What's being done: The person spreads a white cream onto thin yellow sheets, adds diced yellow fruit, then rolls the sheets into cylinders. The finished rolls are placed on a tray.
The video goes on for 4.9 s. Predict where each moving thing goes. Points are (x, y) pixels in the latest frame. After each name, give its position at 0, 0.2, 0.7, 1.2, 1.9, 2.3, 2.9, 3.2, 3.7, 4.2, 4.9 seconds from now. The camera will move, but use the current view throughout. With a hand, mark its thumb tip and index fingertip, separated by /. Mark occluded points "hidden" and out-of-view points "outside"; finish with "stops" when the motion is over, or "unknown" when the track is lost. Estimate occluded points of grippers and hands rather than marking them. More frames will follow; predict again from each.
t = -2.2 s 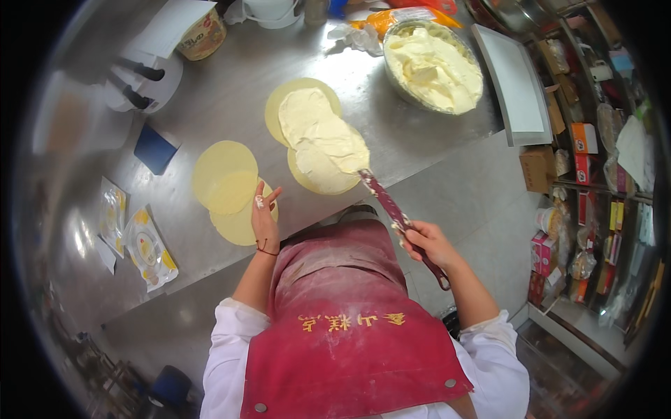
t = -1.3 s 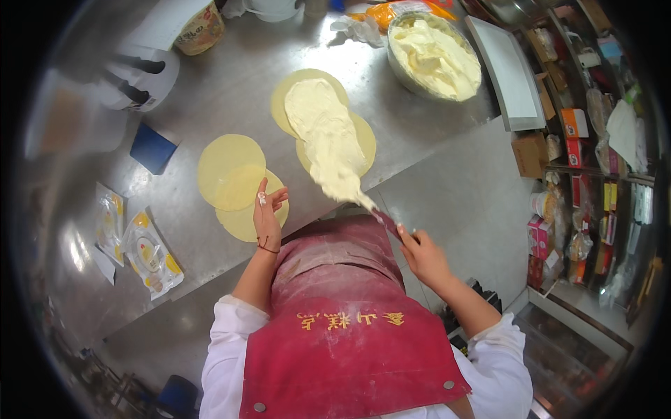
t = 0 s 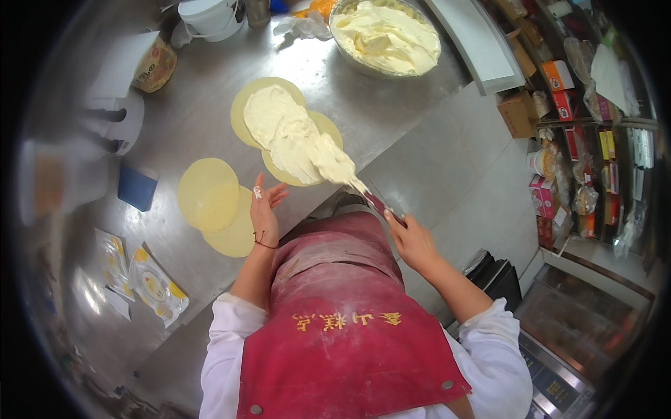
spatula with maroon handle: (373, 201) (396, 232) (370, 203) (444, 123) (434, 97) (422, 92) (479, 61) (422, 119) (273, 208) (272, 224) (321, 267)
left hand: (255, 187)/(261, 176) (250, 185)/(258, 174) (250, 184)/(256, 173) (280, 141)/(287, 134) (331, 73)/(331, 80) (327, 86)/(329, 91) (268, 193)/(276, 183) (220, 245)/(227, 231) (202, 250)/(201, 237) (206, 212)/(200, 196) (205, 213)/(203, 196)
right hand: (394, 234)/(387, 214) (415, 263)/(409, 244) (391, 235)/(384, 215) (464, 176)/(463, 162) (469, 134)/(465, 131) (451, 123)/(437, 133) (497, 97)/(478, 99) (456, 162)/(434, 170) (314, 238)/(309, 228) (299, 257)/(288, 238) (343, 295)/(333, 282)

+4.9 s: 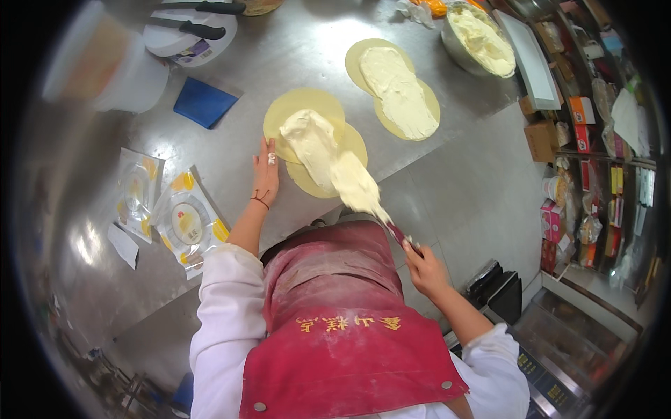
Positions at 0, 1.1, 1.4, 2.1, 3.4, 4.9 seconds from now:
spatula with maroon handle: (391, 227) (354, 175) (348, 156) (387, 251) (498, 126) (385, 253)
right hand: (408, 259)/(403, 243) (382, 205)/(371, 189) (373, 193)/(364, 173) (407, 282)/(399, 264) (500, 168)/(499, 147) (407, 290)/(398, 268)

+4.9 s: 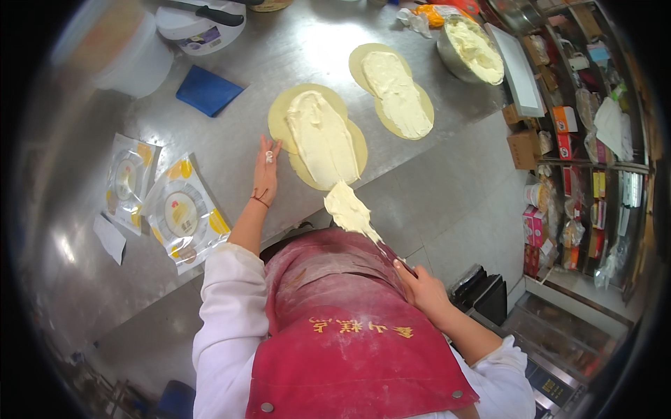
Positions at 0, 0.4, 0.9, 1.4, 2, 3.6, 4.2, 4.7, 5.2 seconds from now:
spatula with maroon handle: (383, 247) (392, 215) (367, 211) (382, 221) (352, 161) (359, 157) (390, 226) (389, 193) (377, 218)
left hand: (267, 150)/(262, 136) (269, 149)/(260, 135) (269, 149)/(263, 136) (268, 150)/(262, 136) (268, 151)/(262, 137) (268, 152)/(264, 138) (270, 152)/(266, 137) (266, 151)/(276, 141) (266, 151)/(277, 142)
right hand: (405, 284)/(396, 262) (406, 254)/(402, 233) (389, 252)/(382, 230) (403, 258)/(395, 240) (371, 200)/(365, 178) (378, 201)/(372, 179) (411, 265)/(409, 241) (404, 231)/(401, 212) (399, 251)/(392, 235)

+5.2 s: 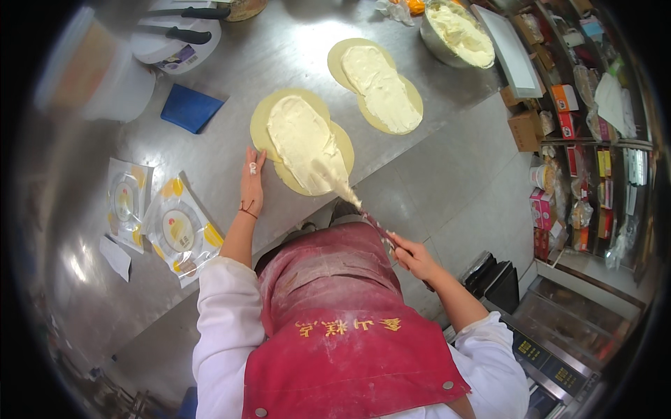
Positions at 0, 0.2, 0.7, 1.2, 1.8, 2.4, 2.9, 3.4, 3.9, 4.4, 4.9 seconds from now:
spatula with maroon handle: (369, 219) (376, 215) (429, 170) (499, 77) (487, 77) stops
blue plastic scraper: (191, 108) (191, 108) (191, 108) (191, 108) (191, 108) (191, 108) (191, 108) (191, 108) (191, 108) (189, 109) (181, 97)
clear and yellow plastic packet: (180, 229) (180, 229) (180, 229) (180, 229) (180, 229) (180, 229) (180, 229) (180, 229) (180, 229) (144, 255) (99, 257)
left hand: (253, 161)/(264, 150) (253, 160)/(258, 148) (245, 172)/(256, 160) (281, 177)/(266, 169) (298, 183)/(277, 178) (246, 160)/(240, 160) (248, 157)/(245, 154) (238, 157)/(239, 161) (219, 190)/(209, 190) (200, 229)/(181, 226) (128, 203)/(123, 202)
right hand: (395, 250)/(388, 234) (405, 252)/(395, 234) (440, 213)/(438, 192) (491, 97)/(505, 81) (486, 83)/(502, 70) (420, 131)/(421, 104) (431, 133)/(431, 106) (435, 138)/(433, 109) (407, 124)/(405, 101) (221, 142)/(206, 115) (195, 89)/(180, 68)

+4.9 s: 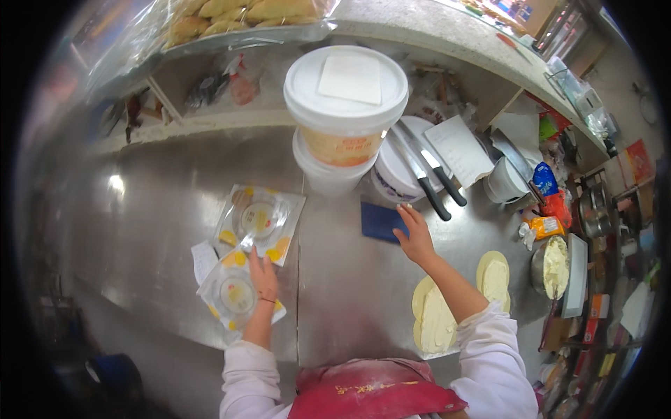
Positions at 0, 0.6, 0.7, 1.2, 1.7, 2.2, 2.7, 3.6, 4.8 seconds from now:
clear and yellow plastic packet: (237, 294) (253, 306) stops
plastic tub of diced yellow fruit: (344, 128) (346, 142) (347, 148) (349, 317) (353, 319) (354, 322) (355, 313) (366, 282) (376, 282)
round white lid with square label: (347, 84) (348, 94) (352, 115) (353, 308) (356, 311) (365, 270) (434, 158) (437, 169) (437, 169)
small black fork: hidden hidden hidden hidden hidden hidden (348, 301) hidden (380, 276)
left hand: (268, 252)/(256, 241) (255, 88)/(274, 92) (237, 119)/(262, 110) (278, 322)/(277, 300) (302, 329)/(283, 305) (285, 323)/(267, 297) (306, 324)/(294, 310) (312, 288)/(308, 275) (349, 300)/(336, 283)
right hand: (398, 227)/(401, 202) (396, 95)/(412, 84) (407, 124)/(423, 101) (388, 305)/(404, 266) (394, 312)/(412, 278) (413, 266)/(433, 231) (462, 171)/(478, 165) (369, 281)/(368, 280) (392, 275)/(389, 272)

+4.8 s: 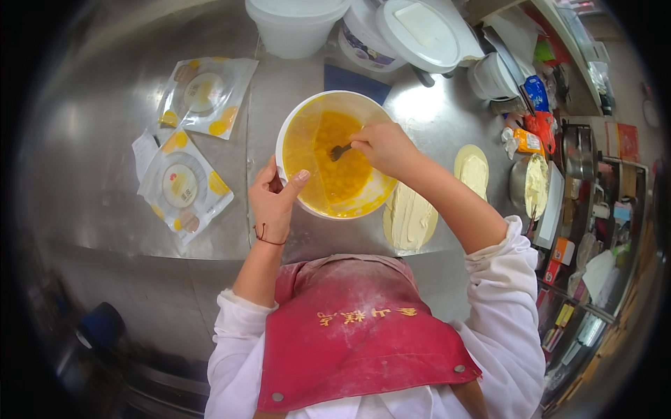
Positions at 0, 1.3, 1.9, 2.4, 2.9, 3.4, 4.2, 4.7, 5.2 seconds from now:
plastic tub of diced yellow fruit: (339, 155) (327, 154) (322, 143) (309, 136) stops
small black fork: (344, 149) (365, 144) (414, 162) (412, 178) (427, 176) (422, 177) (429, 180) (429, 182) (401, 183)
left hand: (304, 172)/(290, 152) (285, 168)/(279, 150) (248, 162)/(246, 147) (286, 222)/(285, 211) (307, 224)/(305, 214) (310, 222)/(309, 214) stops
right hand: (359, 145)/(355, 142) (386, 143)/(376, 142) (432, 174)/(424, 170) (428, 183)/(423, 184) (441, 179)/(436, 180) (438, 181)/(434, 183) (441, 188)/(438, 190) (439, 189)/(436, 192) (414, 189)/(412, 193)

